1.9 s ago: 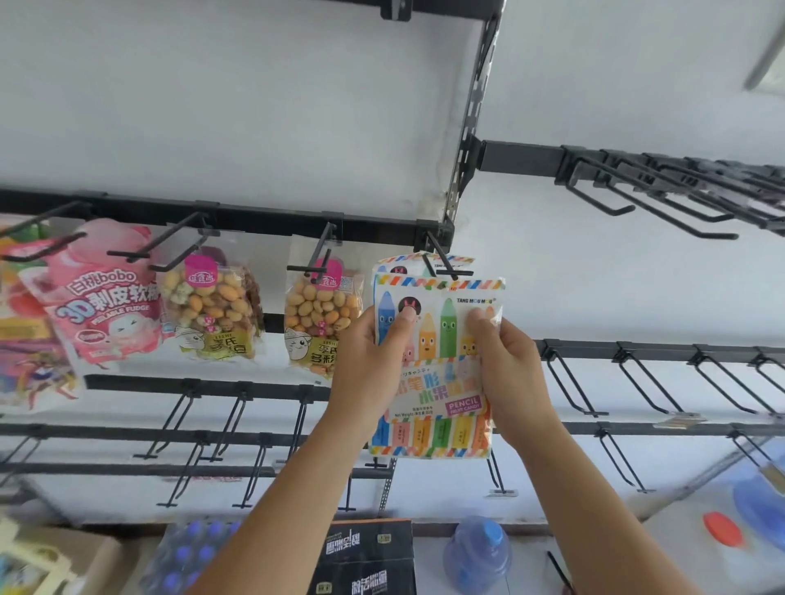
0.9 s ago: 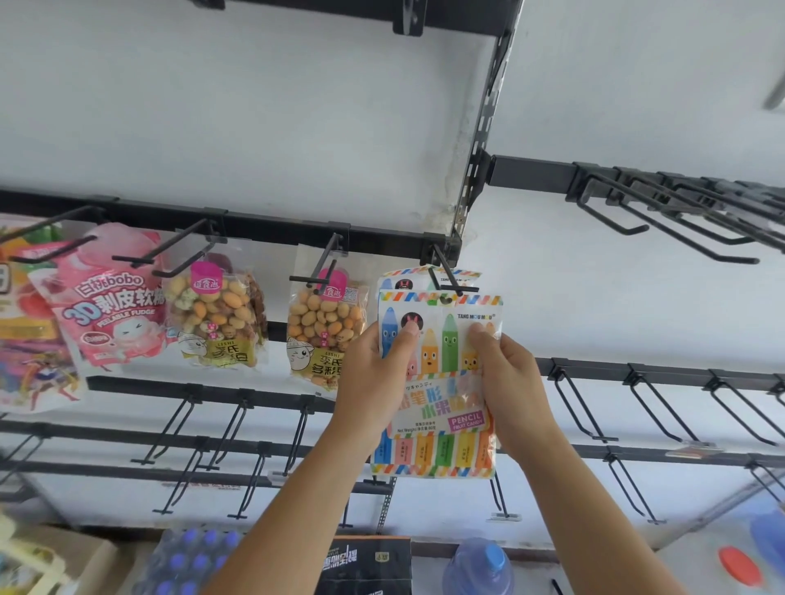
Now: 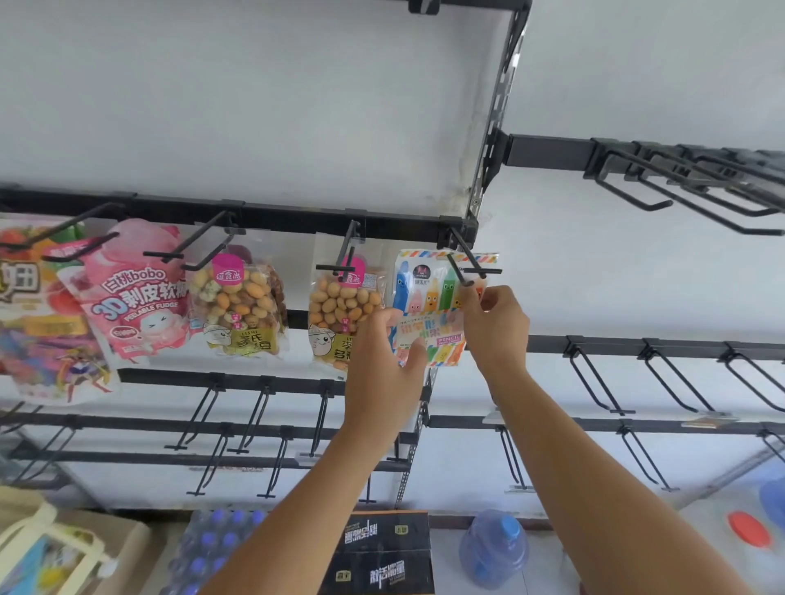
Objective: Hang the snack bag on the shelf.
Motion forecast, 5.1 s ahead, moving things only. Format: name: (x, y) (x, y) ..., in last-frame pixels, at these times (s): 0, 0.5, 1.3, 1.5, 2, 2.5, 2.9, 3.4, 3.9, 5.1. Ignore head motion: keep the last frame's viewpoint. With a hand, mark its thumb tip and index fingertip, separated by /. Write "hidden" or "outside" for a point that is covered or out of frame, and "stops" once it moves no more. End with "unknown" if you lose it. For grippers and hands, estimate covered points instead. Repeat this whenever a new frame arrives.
white pencil-print candy bag: (438, 308) (445, 293) stops
left hand: (419, 339)/(399, 313) (393, 414)/(377, 378) outside outside outside outside outside outside outside outside
right hand: (470, 281)/(475, 301) (435, 410)/(442, 376) outside outside outside outside outside outside outside outside

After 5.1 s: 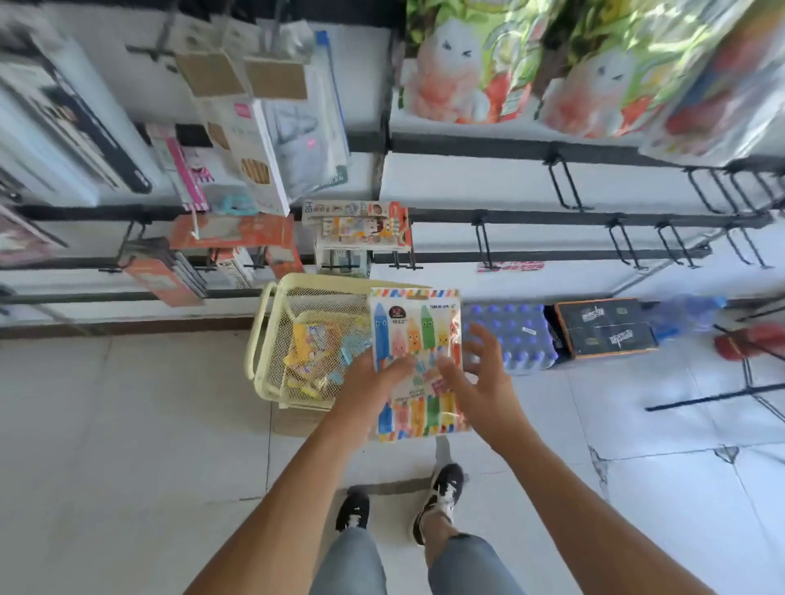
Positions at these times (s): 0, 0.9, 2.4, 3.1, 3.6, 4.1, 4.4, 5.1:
white pencil-print candy bag: (417, 363) outside outside outside outside outside outside outside
left hand: (416, 360)/(415, 355) outside outside outside outside outside outside outside
right hand: (440, 359)/(461, 329) outside outside outside outside outside outside outside

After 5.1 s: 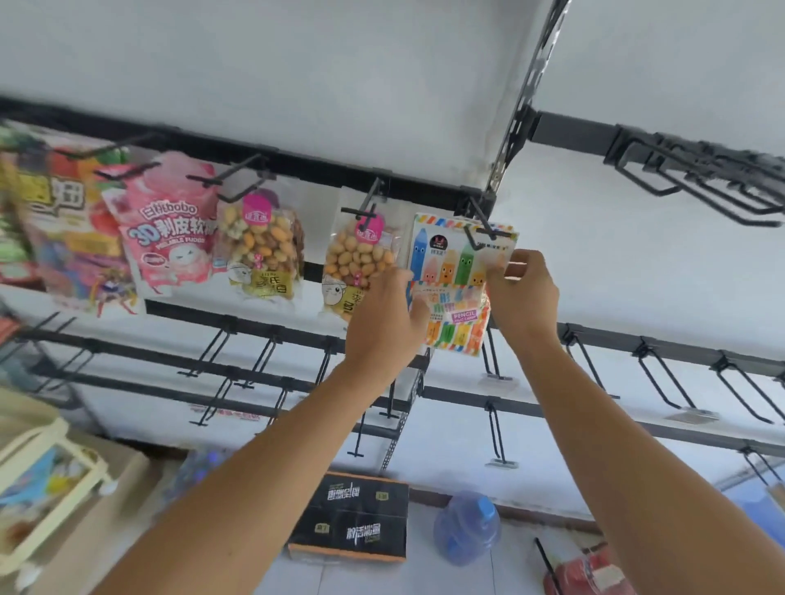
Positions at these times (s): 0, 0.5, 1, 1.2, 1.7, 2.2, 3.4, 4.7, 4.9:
left hand: (423, 291)/(414, 276) (338, 421)/(330, 407) outside outside outside outside outside outside outside
right hand: (500, 259)/(507, 255) (416, 376)/(418, 344) (68, 568)/(71, 529) outside outside outside outside outside outside

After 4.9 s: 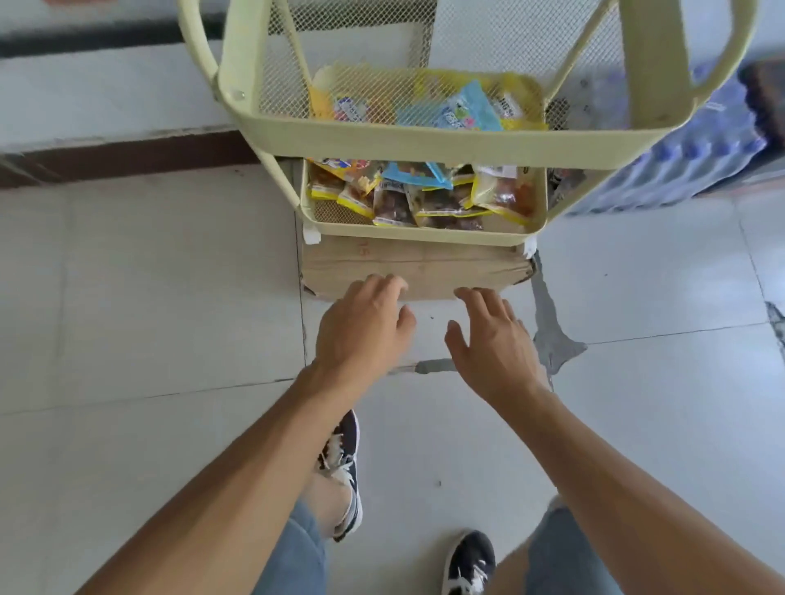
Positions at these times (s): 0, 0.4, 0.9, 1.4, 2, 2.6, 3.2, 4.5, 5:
light blue candy bag: (464, 115) (464, 115) (464, 115) (455, 125) (426, 186) (395, 257) (435, 286) hidden hidden
left hand: (405, 301)/(402, 282) (378, 243)/(370, 227) (388, 257)/(379, 233) (389, 248)/(383, 223) (393, 218)/(389, 238) (391, 254)/(399, 244) (422, 257)/(433, 257) unknown
right hand: (452, 322)/(459, 293) (419, 268)/(427, 235) (432, 218)/(444, 178) (426, 178)/(453, 129) (448, 217)/(436, 196) (425, 319)/(425, 274) (462, 277)/(446, 273) unknown

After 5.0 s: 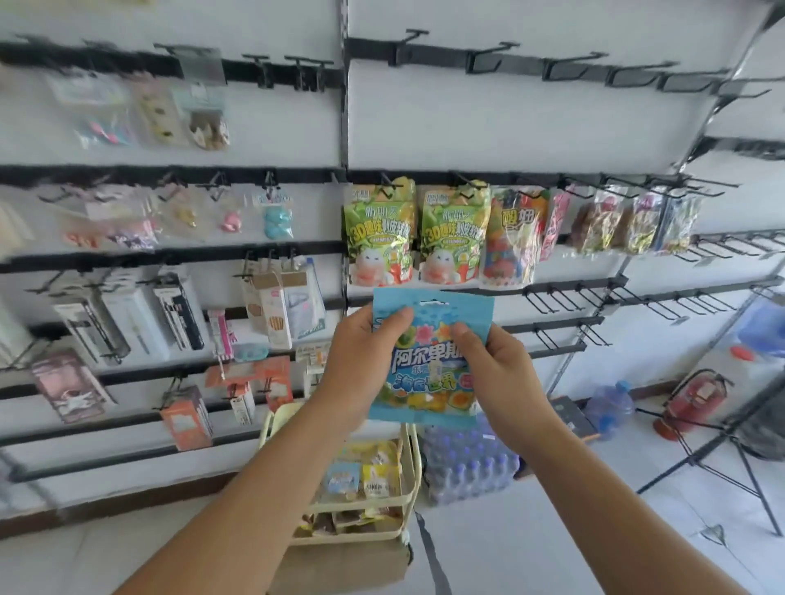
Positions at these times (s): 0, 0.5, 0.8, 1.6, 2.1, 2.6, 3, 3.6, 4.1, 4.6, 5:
light blue candy bag: (428, 357) (412, 227) (412, 165) (409, 107) (402, 113) (395, 105) (394, 103) (392, 101) (392, 101) (392, 101) hidden
left hand: (409, 311)/(420, 314) (384, 164)/(383, 169) (385, 96)/(387, 122) (389, 45)/(388, 70) (382, 56)/(383, 75) (376, 54)/(372, 70) (378, 64)/(367, 66) (390, 143)/(380, 113) (356, 249)/(353, 222) (331, 415)/(325, 390) (342, 536)/(335, 515)
right hand: (457, 324)/(439, 332) (432, 162)/(419, 183) (434, 103)/(422, 122) (435, 42)/(425, 65) (425, 56)/(421, 78) (417, 59)/(419, 75) (420, 63)/(420, 70) (412, 136)/(413, 112) (388, 265)/(388, 237) (382, 415)/(383, 387) (395, 536)/(393, 500)

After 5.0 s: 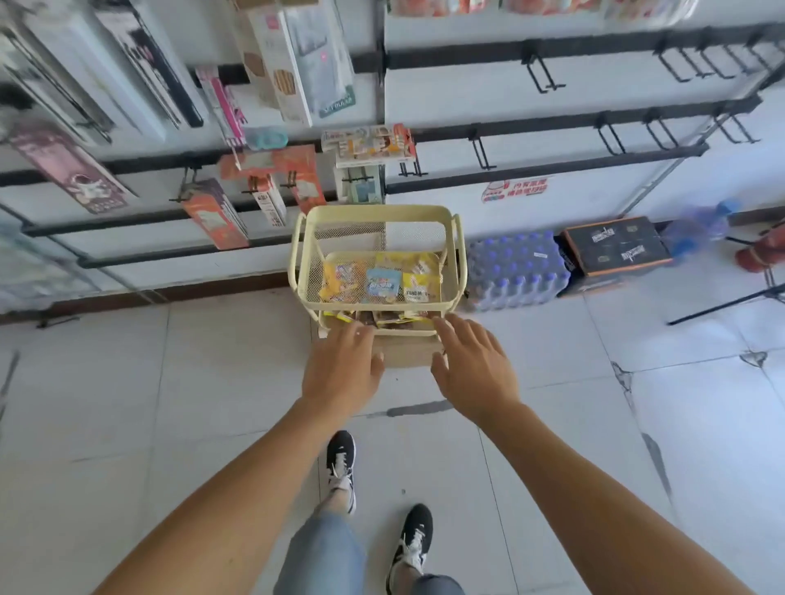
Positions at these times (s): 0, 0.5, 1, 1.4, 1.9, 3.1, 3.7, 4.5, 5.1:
light blue candy bag: (383, 285) (383, 285) (383, 285) (383, 285) (383, 289) (385, 321) (415, 358) (438, 408) (560, 326)
left hand: (380, 352)/(372, 331) (375, 358)/(372, 345) (377, 357)/(373, 348) (372, 335)/(366, 324) (371, 339)/(365, 327) (373, 332)/(377, 335) (403, 358)/(407, 361) (429, 377)/(424, 394) (620, 310)/(610, 293)
right hand: (438, 356)/(437, 322) (404, 371)/(410, 348) (401, 371)/(406, 353) (393, 343)/(397, 324) (379, 321)/(382, 299) (386, 353)/(380, 338) (421, 360)/(418, 355) (449, 390)/(443, 392) (660, 311)/(635, 318)

